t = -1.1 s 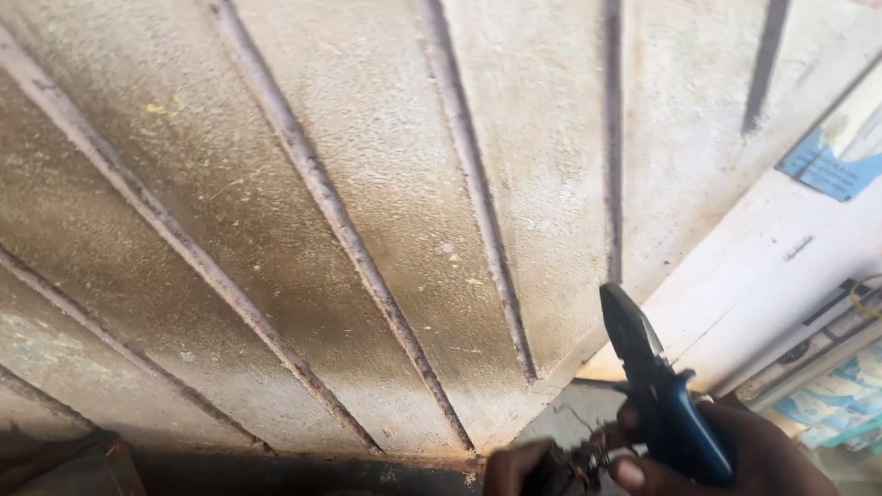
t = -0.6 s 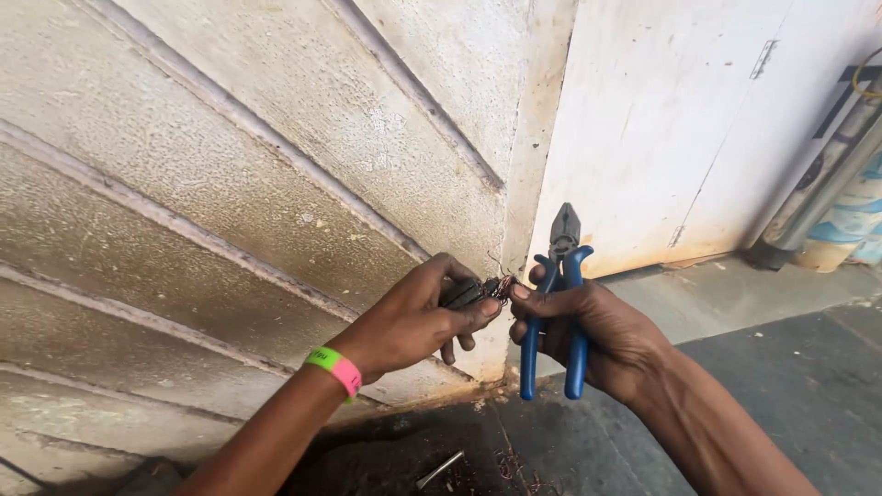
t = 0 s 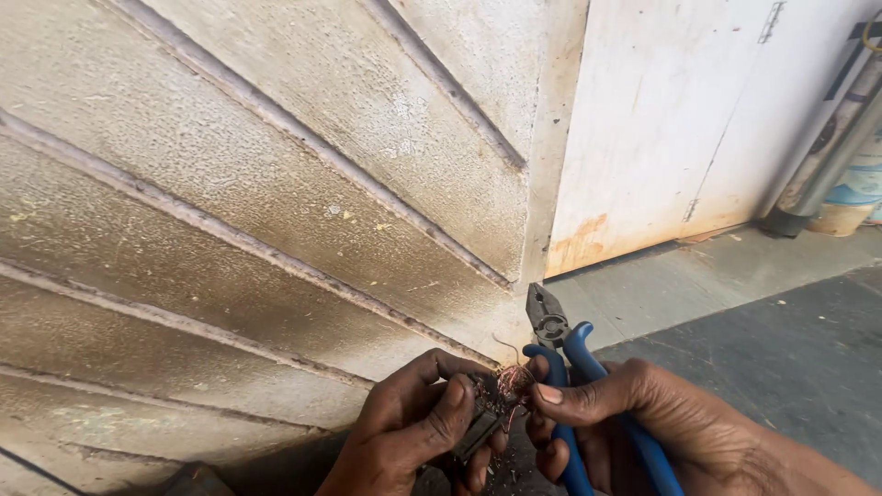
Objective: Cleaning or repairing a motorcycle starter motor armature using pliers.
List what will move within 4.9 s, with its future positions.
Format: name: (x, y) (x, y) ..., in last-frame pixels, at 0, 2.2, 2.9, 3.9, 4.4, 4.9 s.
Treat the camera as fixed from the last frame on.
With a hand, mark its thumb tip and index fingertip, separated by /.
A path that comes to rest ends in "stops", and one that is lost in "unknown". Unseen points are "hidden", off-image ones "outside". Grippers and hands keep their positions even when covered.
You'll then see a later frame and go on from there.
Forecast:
blue-handled pliers: (565, 369) hidden hidden (527, 475) (536, 467) (545, 458)
motor armature with frayed copper windings: (485, 411) (401, 457) (443, 422) (440, 427) (435, 417) (426, 410)
left hand: (466, 378)/(493, 398) (318, 419)/(397, 429) (443, 392)/(457, 439) (480, 431)/(463, 457) (468, 428)/(449, 452) (479, 449)/(461, 420)

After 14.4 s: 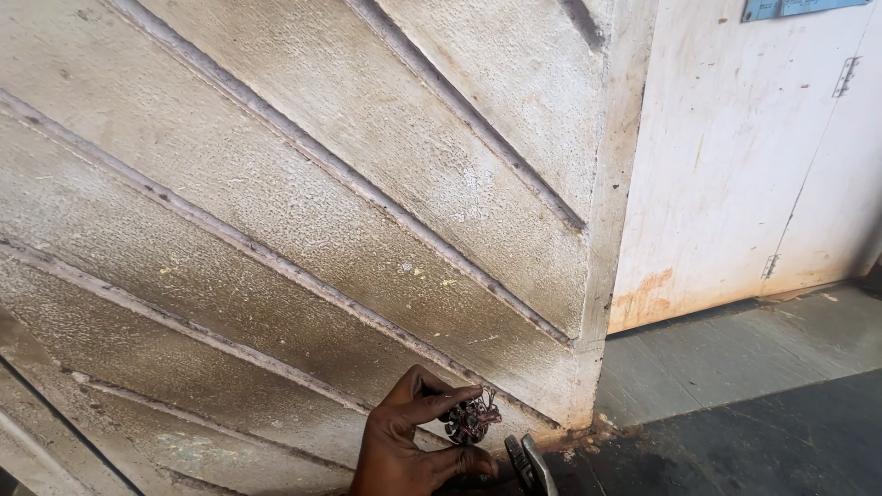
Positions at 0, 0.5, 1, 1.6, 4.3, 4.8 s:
blue-handled pliers: hidden (517, 494) (517, 486) (496, 480) hidden hidden
motor armature with frayed copper windings: (466, 419) (467, 426) (478, 422) (459, 421) (463, 425) (442, 424)
left hand: (488, 462)/(481, 393) (488, 470)/(494, 399) (502, 465)/(506, 405) (435, 383)/(437, 439) (410, 390)/(475, 421) (396, 401)/(448, 419)

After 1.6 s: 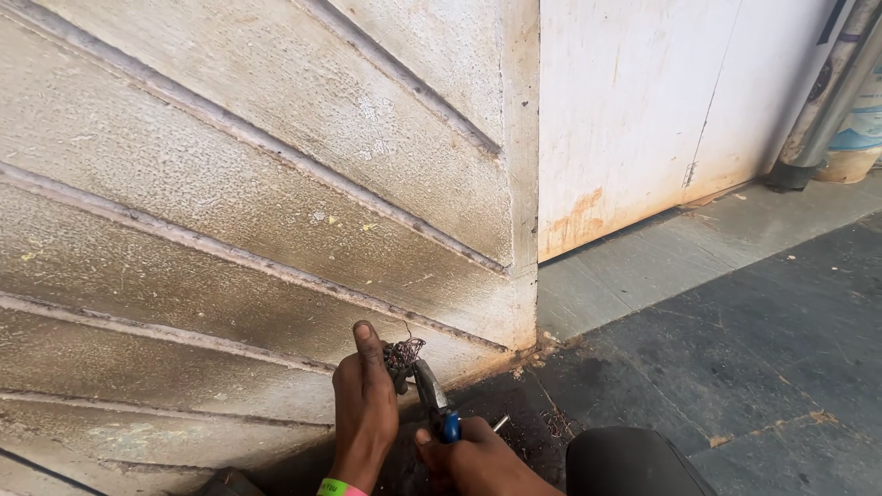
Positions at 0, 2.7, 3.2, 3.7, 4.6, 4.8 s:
blue-handled pliers: (441, 413) hidden hidden (508, 438) (467, 414) (509, 412)
motor armature with frayed copper windings: (395, 365) (403, 369) (389, 372) (431, 364) (439, 372) (450, 366)
left hand: (365, 332)/(378, 386) (347, 344)/(414, 363) (339, 357)/(396, 366) (385, 332)/(430, 379) (391, 353)/(455, 368) (398, 343)/(454, 359)

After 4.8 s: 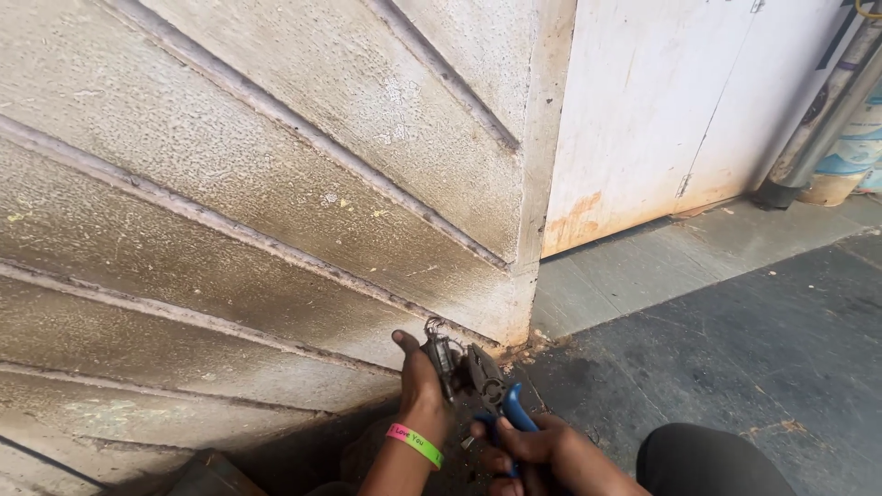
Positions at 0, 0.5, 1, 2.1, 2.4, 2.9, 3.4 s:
blue-handled pliers: (503, 406) (598, 378) (529, 444) (506, 417) (505, 413) (484, 417) (559, 364)
motor armature with frayed copper windings: (441, 360) (477, 366) (456, 364) (479, 365) (484, 366) (445, 363) (415, 379)
left hand: (390, 333)/(446, 352) (442, 319)/(452, 378) (428, 327)/(426, 383) (473, 339)/(469, 364) (478, 343)/(468, 368) (405, 348)/(436, 381) (400, 355)/(427, 363)
right hand: (504, 421)/(484, 425) (610, 381)/(579, 375) (530, 468)/(542, 461) (496, 441)/(503, 455) (491, 439)/(510, 439) (483, 435)/(467, 437) (561, 374)/(534, 368)

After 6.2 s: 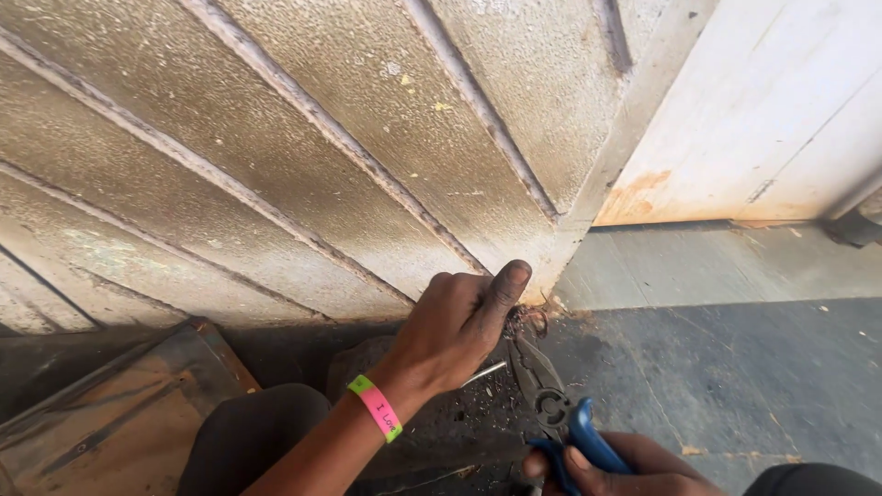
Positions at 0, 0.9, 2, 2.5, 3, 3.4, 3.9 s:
blue-handled pliers: hidden (530, 387) hidden (559, 377) (617, 379) (603, 434) (630, 434)
motor armature with frayed copper windings: (513, 322) (495, 324) (496, 345) (499, 328) (441, 312) (505, 345) (505, 343)
left hand: (517, 271)/(470, 342) (447, 289)/(515, 320) (443, 264)/(519, 339) (416, 246)/(493, 309) (383, 246)/(457, 318) (470, 276)/(519, 346) (469, 271)/(519, 341)

